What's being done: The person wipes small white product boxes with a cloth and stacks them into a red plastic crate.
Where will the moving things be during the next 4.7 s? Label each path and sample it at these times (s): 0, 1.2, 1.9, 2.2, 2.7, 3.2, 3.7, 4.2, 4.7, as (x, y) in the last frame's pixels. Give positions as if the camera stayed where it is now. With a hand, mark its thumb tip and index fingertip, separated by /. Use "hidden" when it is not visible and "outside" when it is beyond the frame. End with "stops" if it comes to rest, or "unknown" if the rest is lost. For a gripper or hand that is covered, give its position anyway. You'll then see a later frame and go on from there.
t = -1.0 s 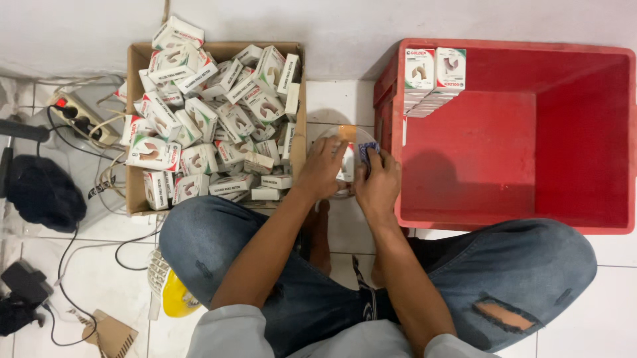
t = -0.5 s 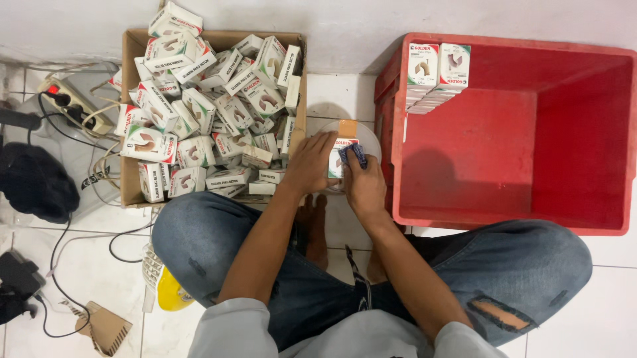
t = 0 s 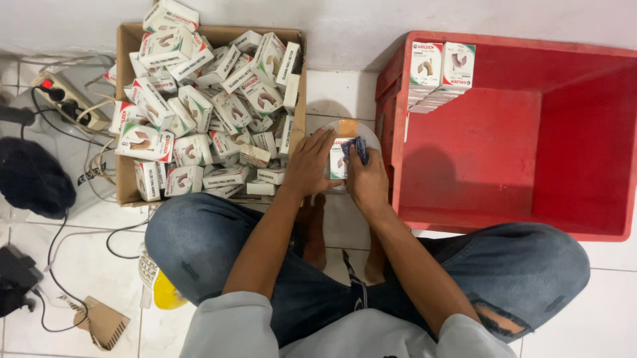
blue patterned cloth: (356, 150) (357, 146) (356, 163) (357, 148) (356, 145) (354, 145) (342, 145) stops
left hand: (344, 183)/(336, 134) (343, 182)/(333, 136) (342, 182)/(333, 136) (342, 181)/(333, 137) (342, 182)/(331, 137) (341, 181)/(331, 136) (330, 177)/(330, 137) stops
right hand: (352, 160)/(351, 147) (351, 155)/(352, 146) (350, 175)/(351, 165) (350, 159)/(352, 149) (347, 156)/(351, 146) (349, 157)/(349, 147) (337, 155)/(335, 148) (338, 153)/(332, 145) (338, 156)/(333, 151)

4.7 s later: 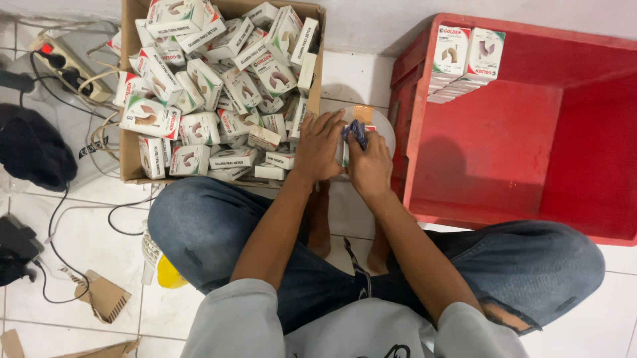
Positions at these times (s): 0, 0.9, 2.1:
blue patterned cloth: (355, 133) (355, 151) (386, 135)
left hand: (342, 167)/(345, 122) (345, 170)/(347, 123) (369, 177)/(376, 124)
right hand: (354, 144)/(349, 137) (354, 165)/(349, 155) (379, 132)/(391, 140)

